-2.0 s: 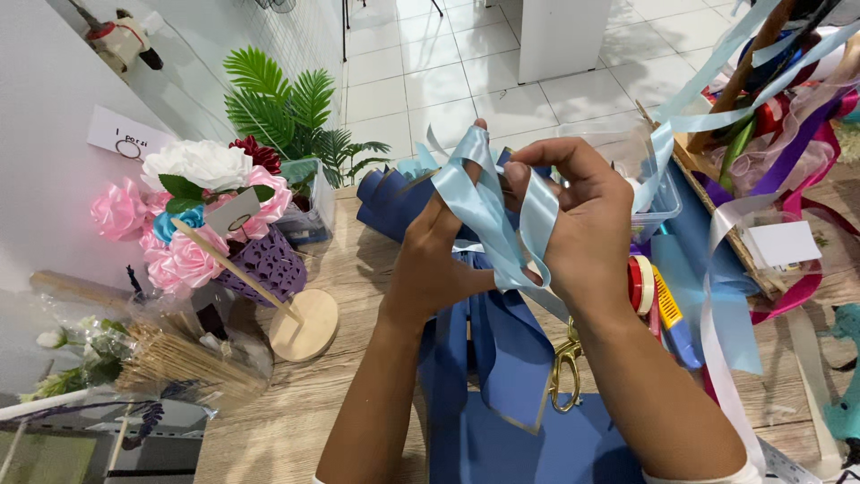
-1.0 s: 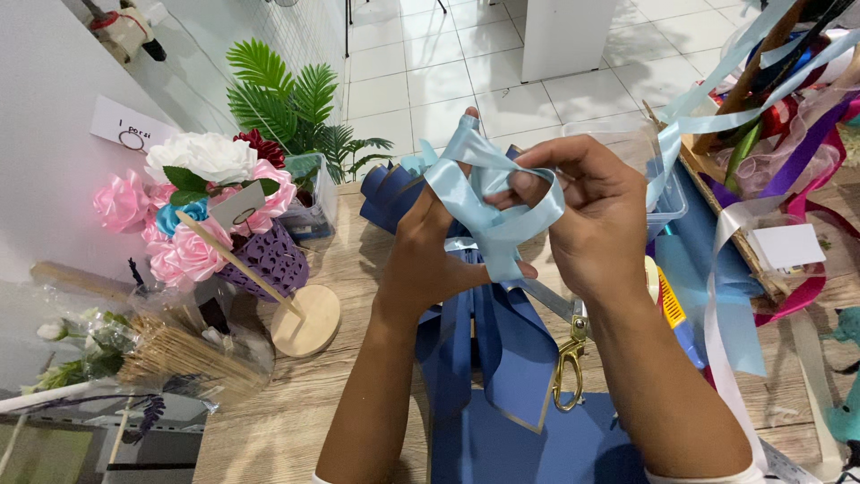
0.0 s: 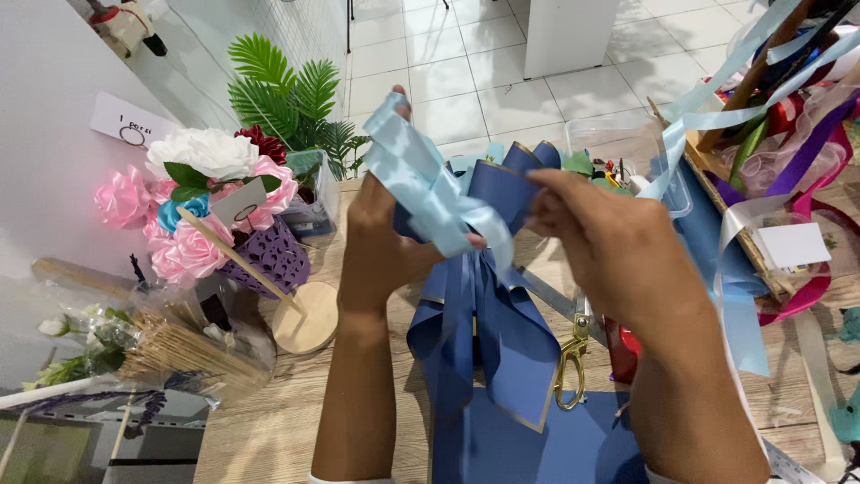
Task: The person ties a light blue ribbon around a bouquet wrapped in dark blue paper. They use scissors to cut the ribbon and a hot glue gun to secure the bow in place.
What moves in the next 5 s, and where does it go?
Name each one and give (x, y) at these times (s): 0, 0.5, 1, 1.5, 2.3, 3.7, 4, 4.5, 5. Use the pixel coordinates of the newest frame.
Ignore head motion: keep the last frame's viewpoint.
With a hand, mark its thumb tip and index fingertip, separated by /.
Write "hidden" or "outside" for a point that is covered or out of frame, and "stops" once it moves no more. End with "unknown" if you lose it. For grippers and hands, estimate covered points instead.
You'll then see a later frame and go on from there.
light blue satin ribbon bow: (437, 199) (444, 211) (462, 214) (500, 224) (476, 229) (487, 209) (498, 195) (506, 197) (522, 196)
left hand: (482, 243)/(419, 156) (500, 276)/(441, 176) (498, 282)/(450, 181) (522, 289)/(487, 202) (525, 281)/(472, 154) (489, 262)/(487, 208) (430, 240)/(435, 188) (436, 219)/(443, 198) (416, 216)/(385, 219)
right hand: (543, 210)/(532, 178) (475, 267)/(438, 223) (605, 166)/(581, 156) (675, 112)/(657, 102) (490, 239)/(496, 252) (504, 217)/(499, 218) (510, 195)/(508, 193) (515, 200)/(512, 197) (540, 194)/(536, 191)

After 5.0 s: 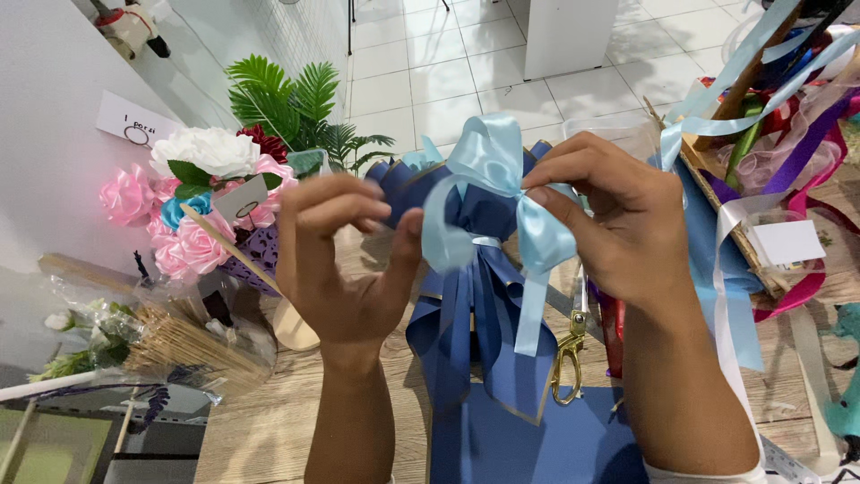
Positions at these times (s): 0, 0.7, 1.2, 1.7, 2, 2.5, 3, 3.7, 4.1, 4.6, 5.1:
light blue satin ribbon bow: (513, 192) (479, 196) (465, 205) (474, 202) (453, 194) (479, 223) (485, 215) (496, 218) (501, 203) (482, 194) (422, 172)
left hand: (409, 211)/(379, 213) (468, 209)/(491, 212) (458, 206)/(459, 193) (458, 217)/(446, 184) (433, 184)/(419, 174) (469, 231)/(454, 186) (452, 199)/(465, 203) (470, 218)/(449, 171) (504, 227)/(467, 178) (469, 201)/(440, 191) (413, 173)/(384, 172)
right hand: (531, 190)/(527, 187) (508, 196)/(506, 193) (504, 233)/(503, 225) (500, 218)/(519, 225) (469, 244)/(467, 247) (506, 188)/(502, 183) (483, 206)/(494, 181) (486, 203)/(485, 184) (492, 197)/(498, 183) (519, 212)/(516, 191) (568, 141)/(616, 125)

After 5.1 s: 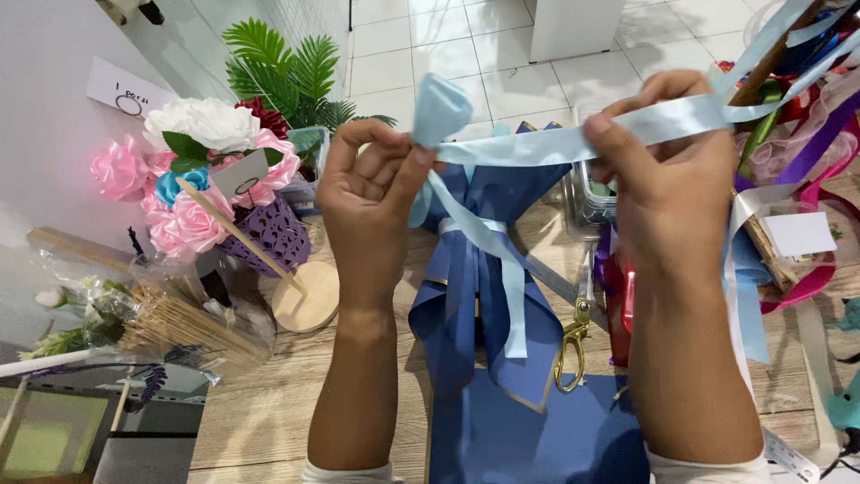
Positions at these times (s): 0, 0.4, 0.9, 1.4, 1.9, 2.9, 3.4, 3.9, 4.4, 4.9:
light blue satin ribbon bow: (437, 148) (521, 173) (516, 200) (525, 200) (528, 185) (505, 175) (504, 186) (476, 175) (460, 165) (477, 166)
left hand: (427, 149)/(396, 148) (510, 186)/(487, 162) (483, 185)/(496, 174) (510, 207)/(516, 187) (491, 187)/(494, 178) (393, 200)/(411, 212) (472, 180)/(484, 166) (459, 181)/(445, 180) (442, 165)/(434, 167) (457, 169)/(451, 166)
right hand: (593, 119)/(647, 102) (545, 189)/(571, 138) (536, 194)/(538, 183) (535, 189)/(543, 177) (564, 175)/(535, 164) (564, 131)/(568, 130) (545, 149)/(543, 138) (557, 186)/(533, 158) (501, 216)/(511, 247) (518, 197)/(507, 171)

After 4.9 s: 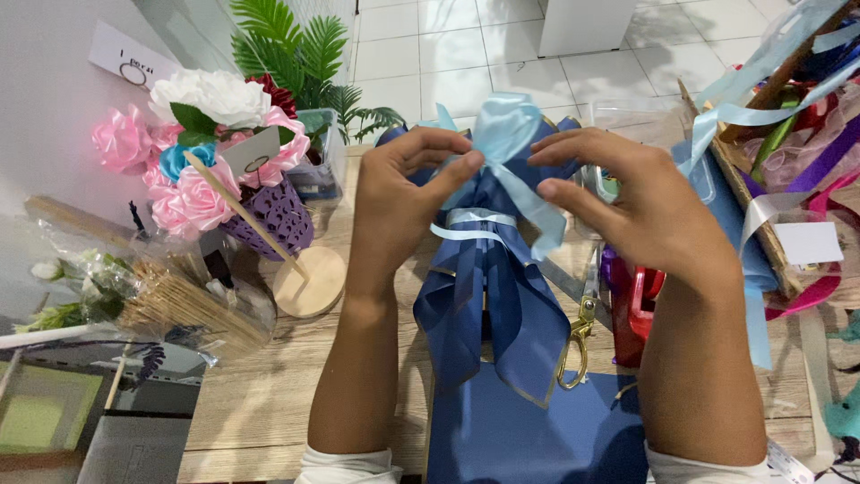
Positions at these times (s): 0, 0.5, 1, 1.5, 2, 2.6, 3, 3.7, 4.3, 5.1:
light blue satin ribbon bow: (500, 155) (511, 149) (512, 157) (515, 149) (507, 148) (466, 130) (444, 142) (503, 222) (502, 189) (508, 208)
left hand: (479, 157)/(472, 153) (496, 159)/(487, 160) (492, 159)/(492, 163) (499, 167)/(498, 154) (487, 147)/(471, 140) (442, 126)/(426, 127) (442, 143)/(422, 138) (497, 220)/(486, 188) (454, 139)/(485, 141) (475, 137)/(507, 170)
right hand: (541, 189)/(529, 162) (502, 189)/(519, 173) (536, 162)/(518, 169) (522, 166)/(536, 188) (518, 157)/(550, 159) (468, 217)/(475, 214) (552, 215)/(561, 219) (544, 254)/(542, 247) (576, 215)/(545, 231) (575, 221)/(566, 224)

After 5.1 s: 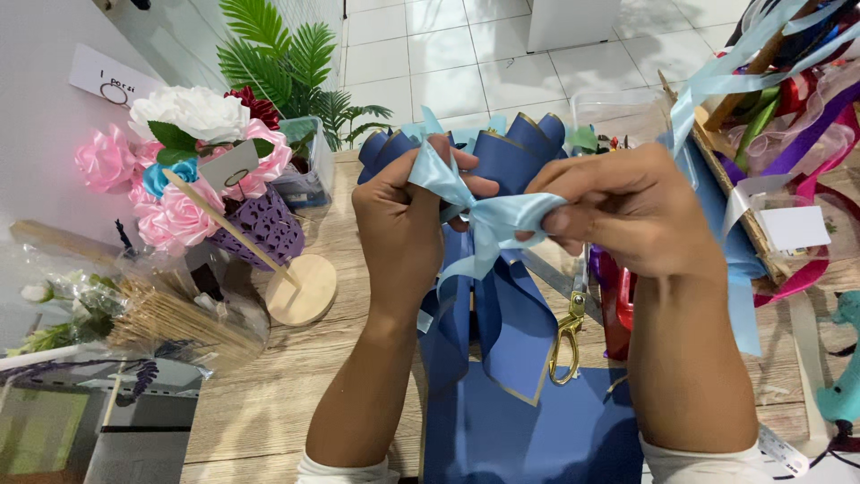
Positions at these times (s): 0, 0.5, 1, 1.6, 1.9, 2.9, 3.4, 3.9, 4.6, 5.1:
light blue satin ribbon bow: (478, 211) (471, 189) (463, 186) (465, 180) (468, 202) (548, 232) (546, 313) (597, 297) (540, 240) (457, 155)
left hand: (438, 143)/(476, 173) (418, 135)/(453, 156) (412, 128)/(449, 149) (407, 122)/(445, 145) (410, 131)/(441, 188) (458, 181)/(548, 233) (428, 235)/(510, 274) (559, 404)/(572, 219) (524, 259)/(522, 240) (440, 166)/(429, 155)
right hand: (544, 221)/(537, 224) (541, 179)/(530, 192) (500, 210)/(506, 200) (523, 197)/(507, 171) (529, 237)/(517, 197) (694, 144)/(613, 179) (791, 291)/(640, 257) (684, 174)/(637, 208) (563, 175)/(554, 199) (525, 184)/(537, 173)

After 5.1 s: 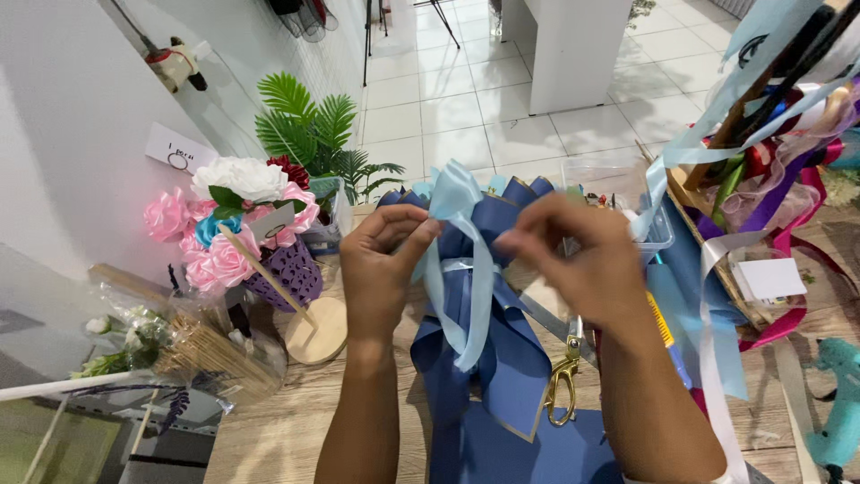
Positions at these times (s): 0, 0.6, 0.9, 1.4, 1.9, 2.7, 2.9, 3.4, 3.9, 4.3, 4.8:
light blue satin ribbon bow: (451, 215) (445, 227) (440, 233) (446, 229) (475, 275) (469, 241) (459, 259) (474, 276) (486, 273) (489, 279) (502, 312)
left hand: (438, 224)/(429, 215) (435, 234)/(426, 226) (423, 229)/(417, 223) (424, 232)/(420, 224) (458, 279)/(458, 271) (410, 217)/(411, 174) (413, 218)/(410, 197) (412, 221)/(463, 246) (459, 295)/(458, 215) (480, 275)/(464, 223) (505, 319)/(488, 295)
right hand: (503, 240)/(512, 231) (497, 246)/(487, 250) (496, 290)/(487, 286) (509, 237)/(500, 266) (515, 262)/(498, 228) (504, 271)/(511, 273) (506, 309)/(502, 304) (527, 305)/(522, 305) (549, 280)/(544, 285) (536, 278)/(540, 287) (533, 296)/(542, 310)

